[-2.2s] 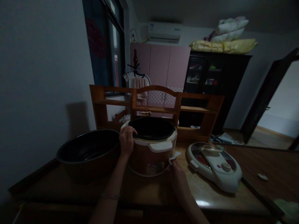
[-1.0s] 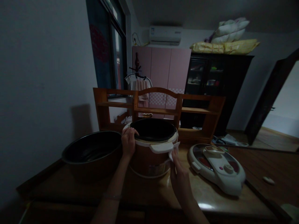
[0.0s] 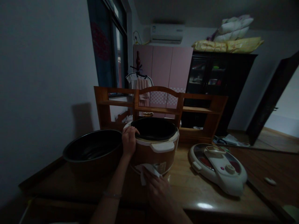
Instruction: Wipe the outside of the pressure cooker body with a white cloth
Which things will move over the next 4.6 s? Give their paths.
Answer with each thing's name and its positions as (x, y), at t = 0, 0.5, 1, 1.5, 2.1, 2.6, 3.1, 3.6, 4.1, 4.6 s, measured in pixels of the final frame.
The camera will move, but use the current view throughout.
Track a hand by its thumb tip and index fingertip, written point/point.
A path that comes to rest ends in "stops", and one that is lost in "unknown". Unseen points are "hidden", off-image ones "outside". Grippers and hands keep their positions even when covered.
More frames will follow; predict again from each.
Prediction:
white cloth: (147, 172) (158, 173) (169, 171) (170, 171) (156, 175) (151, 166) (171, 157) (172, 157) (175, 159) (175, 159)
right hand: (153, 187)/(142, 174) (165, 187)/(154, 178) (173, 184)/(162, 175) (175, 182)/(166, 175) (167, 185)/(154, 176) (164, 180)/(149, 169) (177, 170)/(171, 158) (178, 168)/(173, 156) (176, 168)/(173, 158) (176, 166)/(173, 158)

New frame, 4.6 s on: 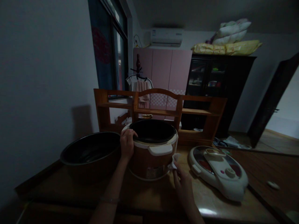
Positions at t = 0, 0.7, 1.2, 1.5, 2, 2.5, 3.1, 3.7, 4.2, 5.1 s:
white cloth: (174, 162) (174, 162) (174, 154) (176, 152) (176, 157) (176, 151) (176, 157) (177, 152) stops
right hand: (174, 169)/(172, 161) (174, 168)/(171, 162) (172, 162)/(172, 150) (175, 159)/(174, 150) (175, 162)/(172, 159) (175, 157)/(175, 148) (175, 161)/(171, 159) (175, 160)/(175, 150) stops

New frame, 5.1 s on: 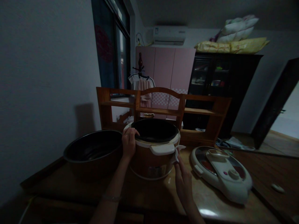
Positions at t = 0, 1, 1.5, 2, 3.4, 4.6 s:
white cloth: (178, 153) (178, 155) (176, 156) (179, 155) (178, 155) (175, 164)
right hand: (177, 161)/(177, 150) (179, 162)/(178, 149) (178, 163)/(177, 151) (179, 163)/(179, 150) (179, 161)/(177, 153) (177, 168)/(173, 162)

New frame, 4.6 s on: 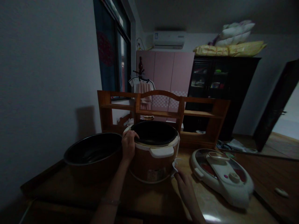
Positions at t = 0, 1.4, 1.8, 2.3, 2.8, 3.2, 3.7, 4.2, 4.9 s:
white cloth: (175, 167) (174, 168) (173, 158) (175, 156) (175, 162) (174, 167) (174, 171) (175, 162) (176, 157)
right hand: (176, 171)/(173, 165) (174, 174)/(170, 165) (175, 166)/(175, 153) (177, 161)/(179, 148) (175, 169)/(177, 157) (174, 173)/(173, 162) (173, 175)/(169, 170) (174, 170)/(172, 158) (176, 164)/(177, 150)

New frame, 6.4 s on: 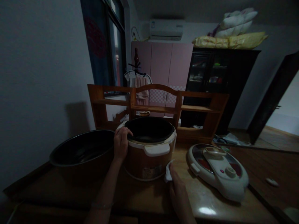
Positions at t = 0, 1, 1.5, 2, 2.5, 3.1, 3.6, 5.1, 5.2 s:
white cloth: (169, 172) (159, 183) (173, 170) (169, 170) (170, 167) (168, 168) (168, 165) (158, 165) (154, 168)
right hand: (173, 184)/(171, 164) (169, 192)/(159, 178) (178, 179)/(176, 162) (175, 183)/(172, 162) (173, 175)/(173, 162) (213, 160)/(213, 149) (210, 161)/(227, 150) (150, 178)/(157, 162) (147, 180)/(153, 165)

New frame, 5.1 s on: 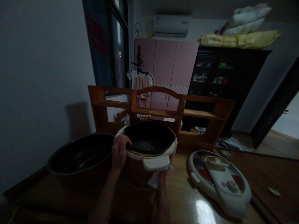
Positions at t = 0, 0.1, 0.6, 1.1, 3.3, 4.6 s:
white cloth: (156, 178) (153, 181) (130, 180) (135, 197) (179, 159) hidden
left hand: (124, 138)/(131, 146) (124, 139)/(131, 146) (123, 138)/(131, 146) (124, 138)/(131, 146) (130, 130)/(131, 140) (131, 120)/(131, 133)
right hand: (148, 192)/(156, 174) (145, 194)/(151, 177) (140, 199)/(132, 177) (139, 206)/(131, 193) (174, 138)/(177, 128) unknown

